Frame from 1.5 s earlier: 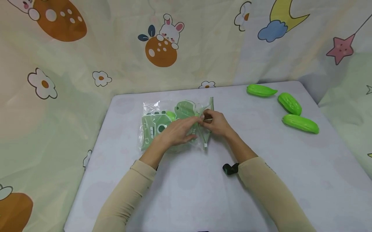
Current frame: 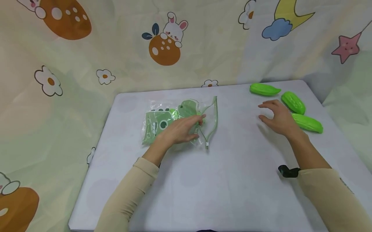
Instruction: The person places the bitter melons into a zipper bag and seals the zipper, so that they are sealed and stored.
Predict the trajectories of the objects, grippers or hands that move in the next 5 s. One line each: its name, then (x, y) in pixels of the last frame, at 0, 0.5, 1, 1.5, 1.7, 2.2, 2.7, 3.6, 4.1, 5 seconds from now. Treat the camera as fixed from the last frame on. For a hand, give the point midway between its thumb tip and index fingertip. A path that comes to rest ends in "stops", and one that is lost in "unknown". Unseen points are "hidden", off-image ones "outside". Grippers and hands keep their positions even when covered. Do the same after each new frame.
green bitter melon: (306, 123) (306, 123) (301, 121) (299, 121) (296, 121) (287, 119) (278, 114) (249, 112) (234, 116) (220, 122)
right hand: (262, 112) (281, 112) (296, 115) (297, 118) (295, 119) (289, 119) (281, 113) (251, 112) (236, 116) (221, 122)

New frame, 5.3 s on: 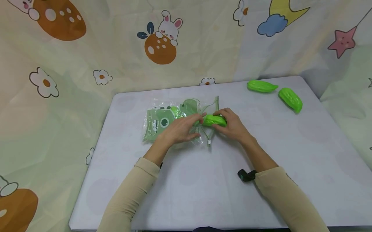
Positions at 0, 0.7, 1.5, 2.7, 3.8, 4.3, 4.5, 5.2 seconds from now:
green bitter melon: (214, 121) (209, 120) (202, 120) (198, 119) stops
right hand: (214, 121) (211, 121) (208, 119) (234, 108) (277, 99) (296, 98) (297, 100) (293, 103)

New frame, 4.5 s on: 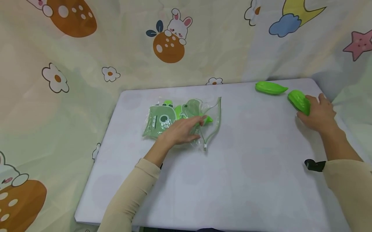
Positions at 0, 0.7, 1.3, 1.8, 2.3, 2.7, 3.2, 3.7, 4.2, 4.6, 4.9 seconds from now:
green bitter melon: (299, 102) (300, 103) (286, 104) (271, 104) (250, 108) (235, 111) (223, 117) (221, 117) (216, 121) (213, 128) (210, 129)
right hand: (308, 103) (304, 106) (290, 106) (275, 105) (254, 112) (240, 114) (228, 119) (226, 119) (219, 123) (213, 128) (214, 129)

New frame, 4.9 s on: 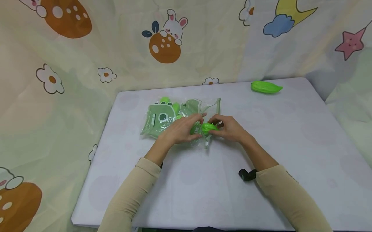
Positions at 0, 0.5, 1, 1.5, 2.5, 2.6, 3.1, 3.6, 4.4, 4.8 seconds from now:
green bitter melon: (207, 128) (202, 129) (199, 129) stops
smoother green bitter melon: (266, 87) (266, 87) (266, 87) (266, 87) (261, 88) (261, 88) (260, 97) (259, 99) (252, 104) (246, 106)
right hand: (210, 129) (209, 130) (213, 122) (240, 95) (265, 88) (265, 88) (264, 95) (263, 100) (258, 106) (252, 108)

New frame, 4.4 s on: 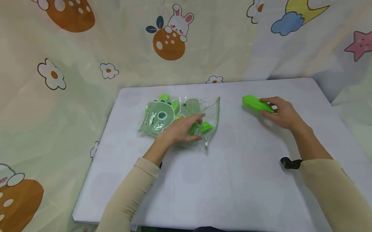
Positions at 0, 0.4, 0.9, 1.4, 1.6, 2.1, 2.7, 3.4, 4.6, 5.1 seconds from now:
smoother green bitter melon: (258, 104) (252, 107) (244, 109) (235, 114) (231, 117) (225, 120) (221, 122) (213, 125) (210, 125) (210, 123)
left hand: (202, 132) (204, 131) (205, 132) (207, 131) (207, 131) (208, 130) (210, 129) (210, 129) (210, 129) (212, 127)
right hand: (263, 106) (258, 108) (250, 112) (241, 117) (238, 120) (231, 122) (225, 123) (217, 128) (215, 126) (225, 127)

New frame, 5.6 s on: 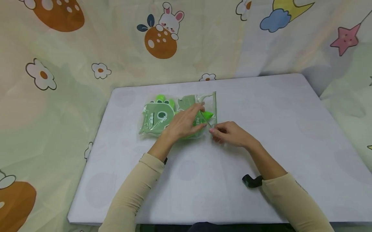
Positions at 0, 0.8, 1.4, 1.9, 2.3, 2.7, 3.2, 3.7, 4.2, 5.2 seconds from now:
clear zipper bag with green cartoon print: (179, 117) (182, 119) (192, 125) (192, 123) (194, 121) (191, 119) (190, 118) (188, 117) (192, 117) (192, 125)
green bitter melon: hidden (189, 132) (201, 137) (202, 136) (203, 129) (204, 123) (208, 117) (206, 114) (205, 113) (204, 118)
smoother green bitter melon: (204, 116) (204, 114) (209, 120) (207, 119) (203, 110) (199, 104) (194, 101) (190, 100) (190, 99) hidden
left hand: (207, 118) (208, 104) (219, 100) (216, 95) (200, 89) (189, 82) (177, 77) (171, 78) (191, 72) (218, 98)
right hand: (214, 135) (219, 137) (231, 143) (233, 143) (235, 134) (239, 124) (242, 107) (237, 97) (234, 97) (226, 102)

